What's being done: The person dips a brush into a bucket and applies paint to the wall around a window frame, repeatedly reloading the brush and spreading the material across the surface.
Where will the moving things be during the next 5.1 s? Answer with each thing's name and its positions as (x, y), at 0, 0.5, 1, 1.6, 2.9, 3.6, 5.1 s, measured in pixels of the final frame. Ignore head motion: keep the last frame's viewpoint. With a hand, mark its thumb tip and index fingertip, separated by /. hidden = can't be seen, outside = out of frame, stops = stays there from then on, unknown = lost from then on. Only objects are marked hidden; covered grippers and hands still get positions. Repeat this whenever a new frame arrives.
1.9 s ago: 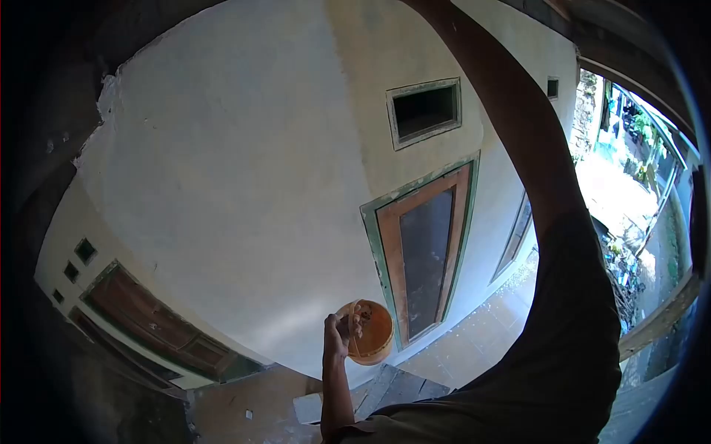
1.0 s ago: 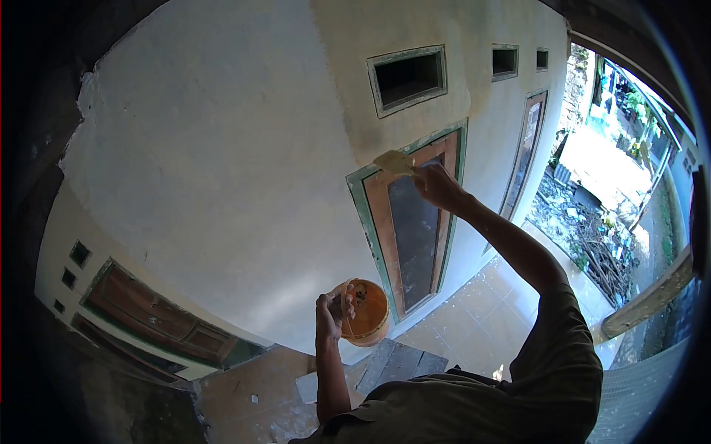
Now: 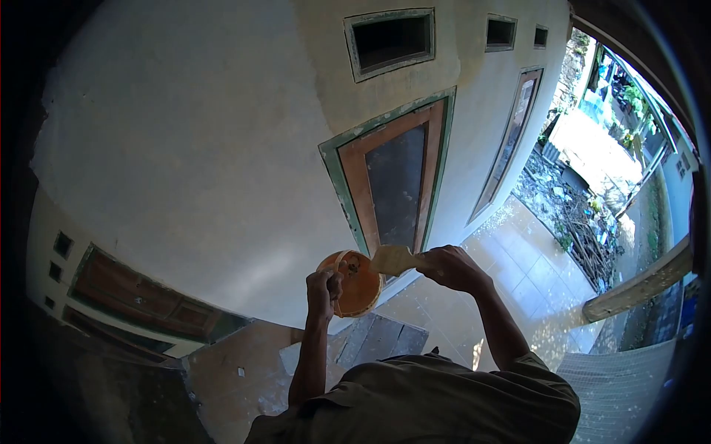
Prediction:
orange paint bucket: (352, 283) (366, 284) (363, 279) (369, 287) (363, 280) (367, 278) (355, 279)
wide paint brush: (400, 260) (401, 265) (392, 261) (378, 271) (380, 270) (385, 274) (376, 282)
left hand: (328, 271)/(343, 265) (347, 264)/(359, 262) (347, 255)/(361, 254) (353, 255)/(366, 258) (347, 251)/(357, 262) (347, 253)/(360, 250) (334, 256)/(347, 250)
right hand: (423, 270)/(418, 261) (424, 268)/(420, 262) (415, 264)/(415, 258) (394, 274)/(387, 265) (402, 266)/(406, 262) (412, 276)/(411, 274) (405, 282)/(397, 281)

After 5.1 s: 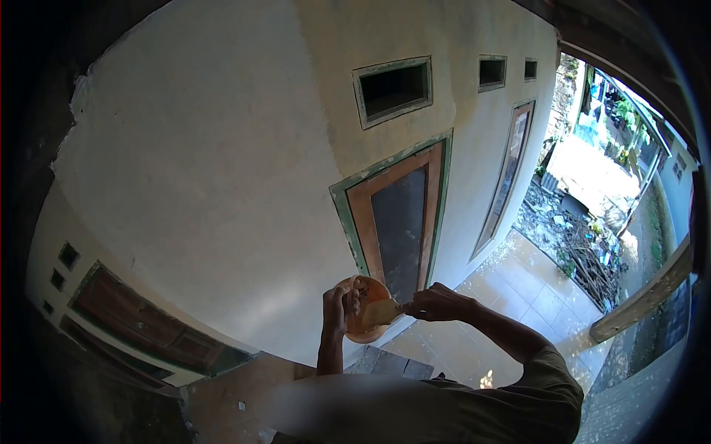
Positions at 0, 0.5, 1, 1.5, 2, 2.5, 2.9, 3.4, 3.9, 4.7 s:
wide paint brush: (386, 312) (386, 311) (404, 260) (425, 151) (425, 132) (401, 156) (390, 143) (394, 167) (386, 149) (397, 175)
left hand: (346, 288)/(358, 283) (344, 288)/(357, 283) (332, 288)/(349, 284) (333, 287)/(348, 283) (343, 283)/(358, 281) (343, 284)/(357, 282) (339, 286)/(355, 283) (335, 287)/(351, 284) (332, 287)/(350, 283) (329, 292)/(347, 287)
right hand: (412, 311)/(405, 310) (412, 315)/(403, 308) (425, 275)/(423, 258) (435, 175)/(436, 164) (435, 150)/(435, 142) (414, 180)/(413, 169) (396, 169)/(397, 159) (408, 182)/(406, 178) (402, 151)/(402, 149) (411, 181)/(410, 179)

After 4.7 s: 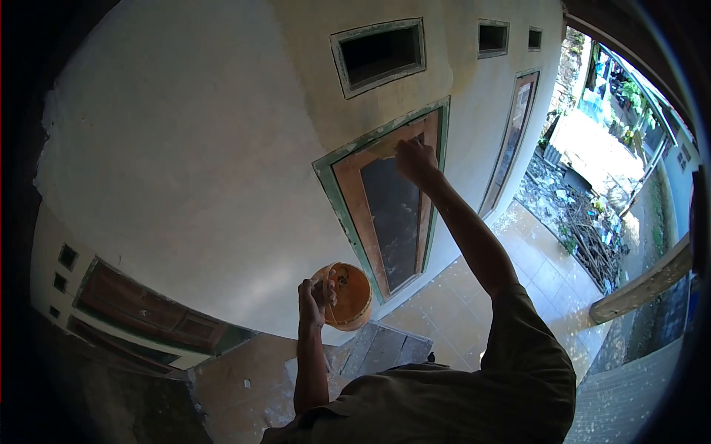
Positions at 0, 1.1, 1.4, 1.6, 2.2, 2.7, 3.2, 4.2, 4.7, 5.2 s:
orange paint bucket: (343, 296) (339, 299) (336, 300) (334, 300) (335, 301) (328, 304) (327, 303) (333, 300) (339, 297) (343, 293)
wide paint brush: (386, 149) (370, 158) (353, 132) (345, 89) (351, 152) outside (350, 25) (414, 85) (415, 120) (412, 66)
left hand: (313, 278)/(332, 272) (306, 281)/(329, 275) (304, 283)/(326, 276) (302, 282)/(324, 276) (303, 283)/(324, 277) (300, 286)/(321, 278) (299, 287)/(319, 280) (300, 287)/(321, 280) (305, 283)/(326, 277) (311, 278)/(332, 273)
right hand: (401, 154)/(400, 153) (386, 164)/(385, 162) (372, 135)/(373, 132) (363, 101)/(365, 100) (367, 157)/(366, 150) outside outside (422, 105)/(422, 96) (427, 125)/(429, 126) (424, 80)/(424, 77)

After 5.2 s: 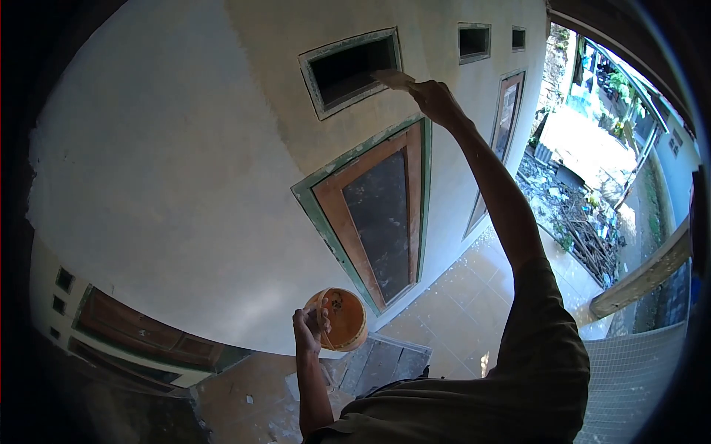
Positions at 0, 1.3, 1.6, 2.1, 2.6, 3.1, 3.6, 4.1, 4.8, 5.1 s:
wide paint brush: (398, 81) (391, 150) (385, 128) (367, 152) (357, 113) (375, 159) (409, 114) (413, 107) (421, 59) (415, 96)
right hand: (411, 95)/(410, 92) (401, 161)/(403, 158) (396, 135)/(398, 132) (382, 168)/(381, 165) (371, 123)/(372, 122) (391, 168)/(390, 165) (419, 114)/(422, 111) (427, 118)/(426, 118) (432, 74)/(431, 74) (427, 111)/(427, 112)

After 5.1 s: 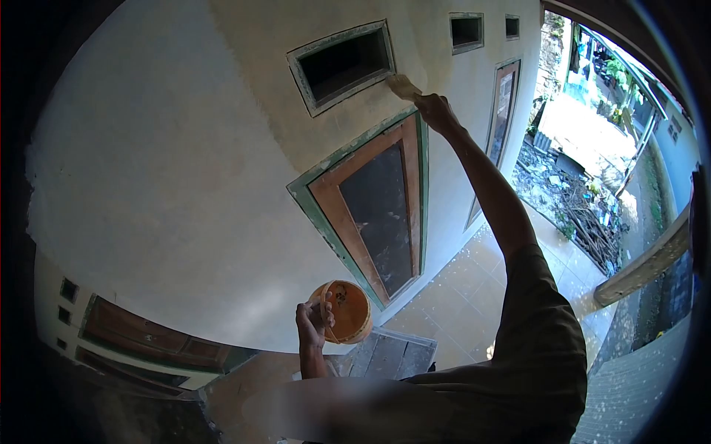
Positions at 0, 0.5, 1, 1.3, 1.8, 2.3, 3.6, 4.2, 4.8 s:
orange paint bucket: (341, 312) (340, 313) (335, 313) (334, 316) (328, 319) (323, 319) (334, 318) (327, 311) (318, 306)
wide paint brush: (405, 89) (401, 101) (393, 97) (384, 151) (342, 95) (342, 165) (383, 279) (361, 275) (345, 289)
left hand: (305, 302)/(329, 293) (307, 301)/(329, 294) (304, 302)/(327, 294) (302, 302)/(325, 295) (297, 305)/(320, 297) (292, 307)/(316, 298) (315, 307)/(328, 300) (301, 299)/(322, 282) (287, 288)/(311, 277)
right hand: (418, 103)/(418, 104) (413, 108)/(414, 107) (406, 113)/(406, 110) (396, 151)/(401, 149) (359, 114)/(361, 110) (352, 163)/(359, 160) (400, 293)/(400, 281) (390, 285)/(386, 272) (363, 287)/(367, 275)

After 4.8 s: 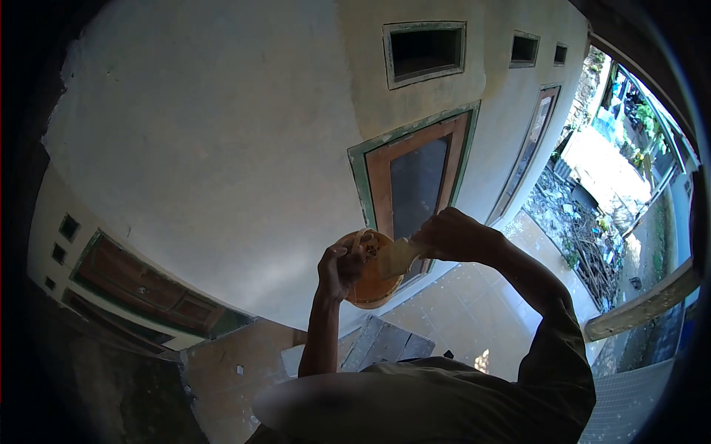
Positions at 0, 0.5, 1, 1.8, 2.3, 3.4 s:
orange paint bucket: (369, 270) (370, 272) (370, 275) (370, 278) (370, 278) (334, 285)
wide paint brush: (402, 254) (396, 256) (383, 264) (379, 267) (393, 264) outside
left hand: (342, 245)/(365, 239) (345, 246)/(368, 238) (345, 248)/(365, 242) (344, 252)/(369, 244) (344, 249)/(364, 248) (301, 260)/(325, 249)
right hand: (421, 254)/(427, 244) (414, 253)/(417, 245) (389, 258)/(392, 258) (389, 263)/(390, 262) (409, 264)/(408, 254) outside

